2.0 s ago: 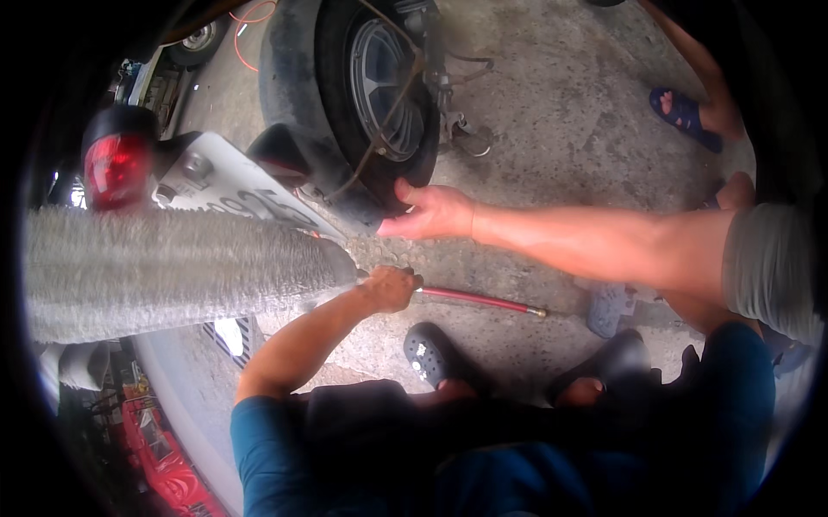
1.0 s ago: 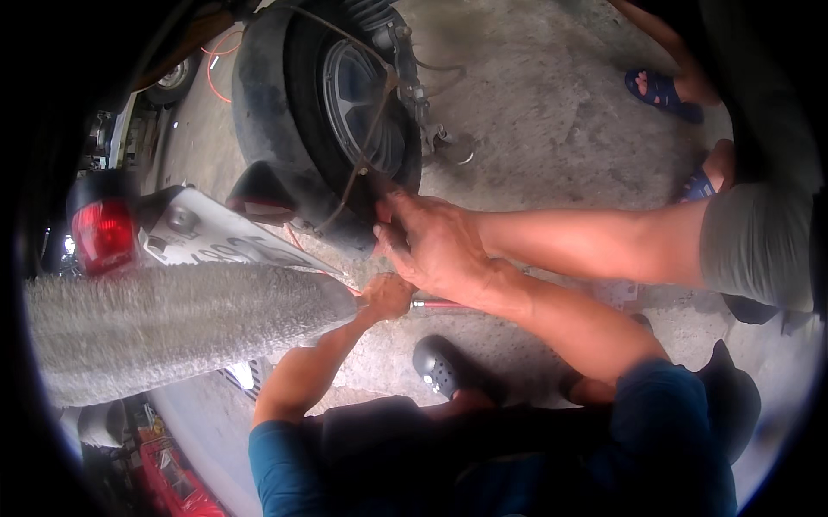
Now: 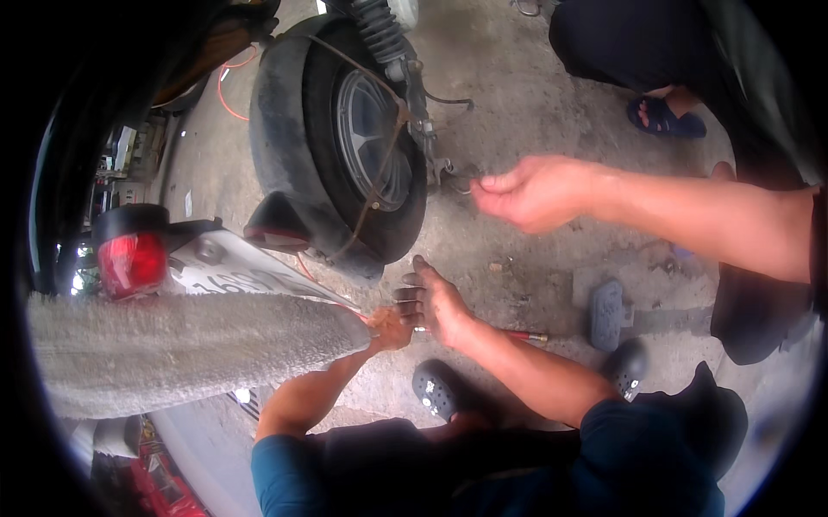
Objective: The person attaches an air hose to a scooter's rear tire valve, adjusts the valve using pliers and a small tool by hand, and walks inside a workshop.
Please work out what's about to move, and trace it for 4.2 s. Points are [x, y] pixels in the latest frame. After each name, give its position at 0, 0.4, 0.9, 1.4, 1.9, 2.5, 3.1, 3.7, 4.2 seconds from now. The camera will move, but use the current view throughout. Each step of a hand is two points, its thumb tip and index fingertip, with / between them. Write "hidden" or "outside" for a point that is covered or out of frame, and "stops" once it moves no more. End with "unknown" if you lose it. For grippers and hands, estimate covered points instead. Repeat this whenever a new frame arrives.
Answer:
red air hose with brass chuck: [422, 330] [477, 329] [493, 331] [431, 325] [443, 325] [434, 322] [363, 334] [331, 388] [381, 406]
left hand: [405, 324]/[409, 320] [403, 326]/[408, 324] [403, 326]/[402, 326] [408, 317]/[413, 318] [413, 314]/[427, 307] [508, 343]/[514, 320] [486, 266]/[487, 263] [463, 334]/[483, 338] [470, 263]/[473, 268]
right hand: [419, 262]/[404, 280] [423, 219]/[406, 223] [424, 215]/[403, 217] [423, 233]/[401, 239] [465, 249]/[463, 263] [541, 329]/[537, 313] [473, 266]/[496, 258] [384, 194]/[395, 212] [385, 208]/[395, 221]

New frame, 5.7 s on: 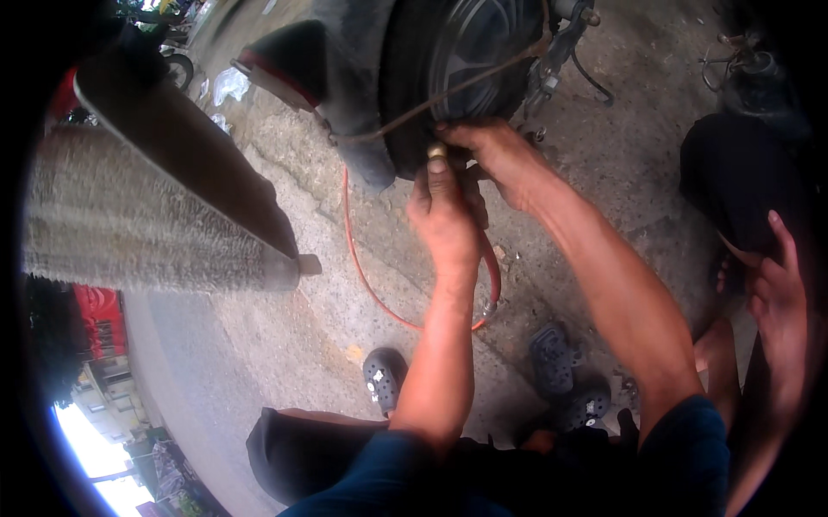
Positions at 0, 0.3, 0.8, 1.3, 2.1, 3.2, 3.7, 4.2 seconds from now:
red air hose with brass chuck: [408, 323] [408, 327] [415, 329] [411, 328] [412, 329] [409, 328] [407, 332] [473, 339]
left hand: [435, 157]/[458, 158] [443, 155]/[466, 164] [442, 153]/[465, 150] [438, 149]/[460, 148] [437, 147]/[457, 144] [441, 147]/[464, 155] [444, 149]/[466, 147] [430, 184]/[380, 173]
right hand: [445, 129]/[436, 137] [446, 128]/[437, 136] [449, 129]/[438, 133] [449, 127]/[438, 136] [449, 126]/[436, 138] [455, 125]/[444, 138] [459, 126]/[446, 143] [505, 221]/[503, 233]

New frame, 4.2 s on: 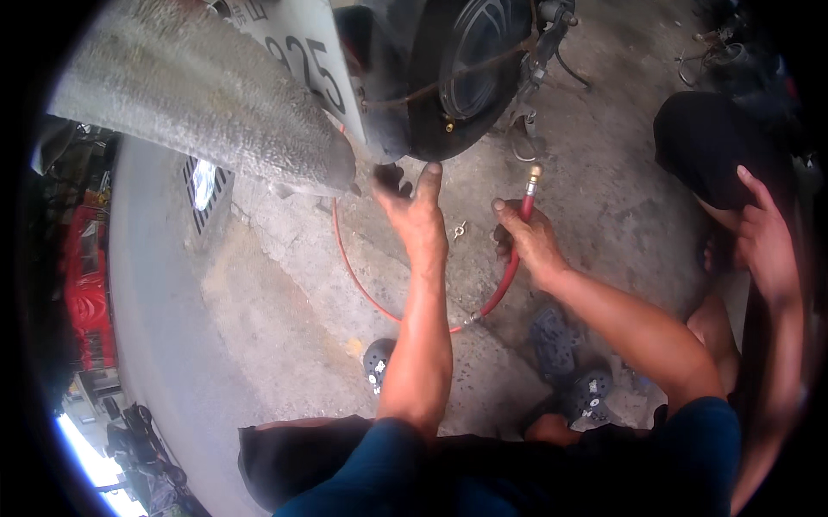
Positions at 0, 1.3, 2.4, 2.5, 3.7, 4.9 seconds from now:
red air hose with brass chuck: [476, 317] [413, 328] [385, 324] stops
scooter rear wheel with black tire: [476, 65] [459, 126] hidden hidden [468, 97] [468, 97]
left hand: [436, 167]/[387, 161] [438, 140]/[415, 110] [391, 193]/[383, 145] [385, 205]/[378, 153] [343, 287]/[343, 270] [343, 282]/[344, 264]
right hand: [502, 202]/[499, 216] [478, 332]/[475, 335] [477, 370]/[458, 348] [476, 366]/[454, 344] [467, 212]/[460, 185] [473, 195]/[463, 145]

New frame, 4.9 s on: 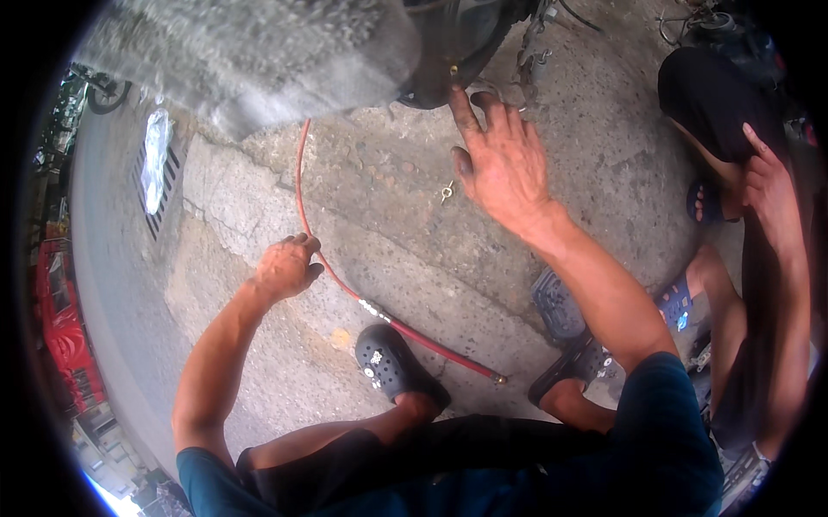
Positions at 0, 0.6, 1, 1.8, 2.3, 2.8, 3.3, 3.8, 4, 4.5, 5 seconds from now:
small metal valve core tool: [448, 191] [448, 191] [448, 191] [448, 159] [448, 129] [444, 104] [447, 92] [447, 89] [450, 89] [452, 96] [451, 97]
left hand: [318, 269]/[316, 248] [317, 269]/[312, 252] [331, 265]/[328, 251] [439, 195]/[432, 192] [449, 136]/[447, 127] [444, 116]/[436, 103] [448, 102]/[443, 98] [444, 97]/[436, 90] [448, 95]/[453, 90] [445, 94]/[458, 87] [440, 100]/[459, 93]
right hand: [471, 149]/[460, 90] [494, 142]/[486, 81] [485, 174]/[481, 147] [424, 110]/[444, 89] [465, 72]/[454, 78] [456, 55]/[446, 70] [452, 62]/[442, 80] [452, 66]/[438, 77] [454, 65]/[443, 79] [455, 68]/[445, 82] [453, 84]/[448, 101]

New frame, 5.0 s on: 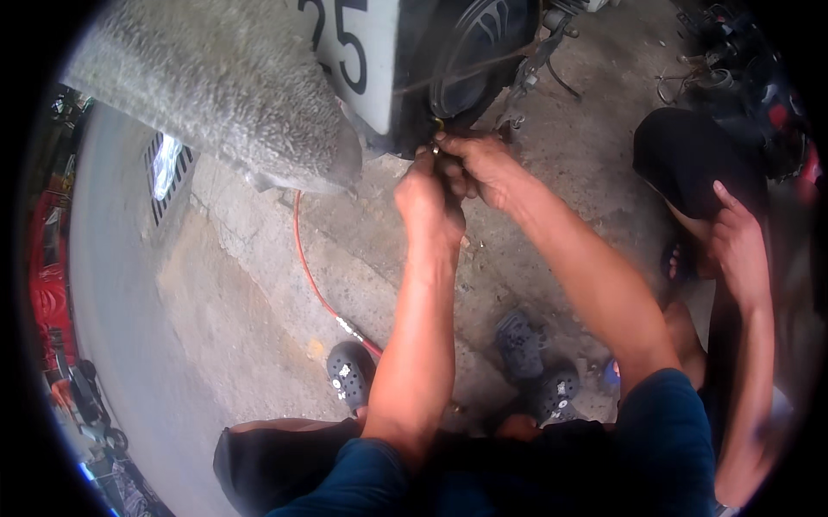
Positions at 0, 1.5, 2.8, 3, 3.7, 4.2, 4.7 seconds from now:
left hand: [428, 150]/[445, 145] [440, 150]/[434, 155] [436, 151]/[445, 155] [430, 145]/[438, 150] [435, 150]/[449, 152] [440, 159]/[432, 156] [430, 151]/[444, 157]
right hand: [441, 136]/[435, 151] [450, 136]/[443, 143] [451, 137]/[444, 145] [453, 132]/[447, 141] [454, 142]/[447, 152] [442, 137]/[437, 140] [457, 142]/[447, 149]

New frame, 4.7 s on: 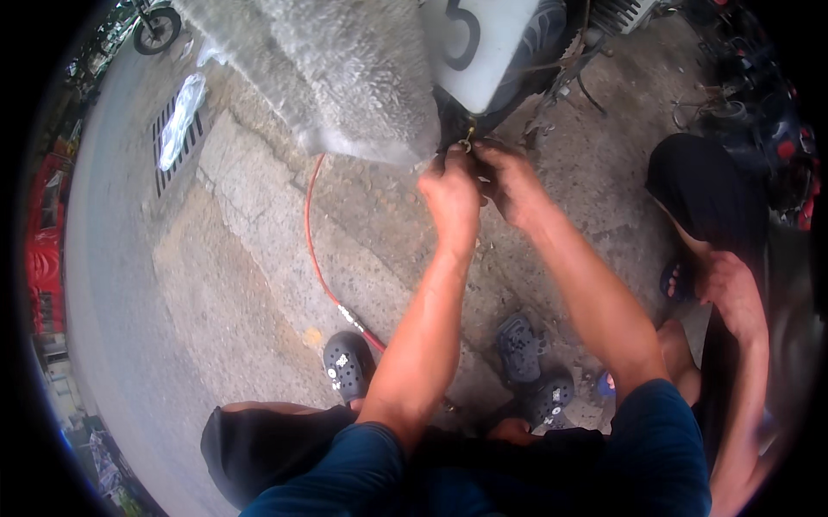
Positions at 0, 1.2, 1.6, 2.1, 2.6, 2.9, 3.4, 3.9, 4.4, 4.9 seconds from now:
right hand: [484, 140]/[474, 146] [477, 129]/[472, 135] [476, 129]/[471, 132] [477, 129]/[470, 134] [480, 121]/[474, 126] [477, 120]/[471, 139] [474, 114]/[469, 129] [475, 114]/[470, 122] [475, 120]/[472, 133] [478, 115]/[471, 124]

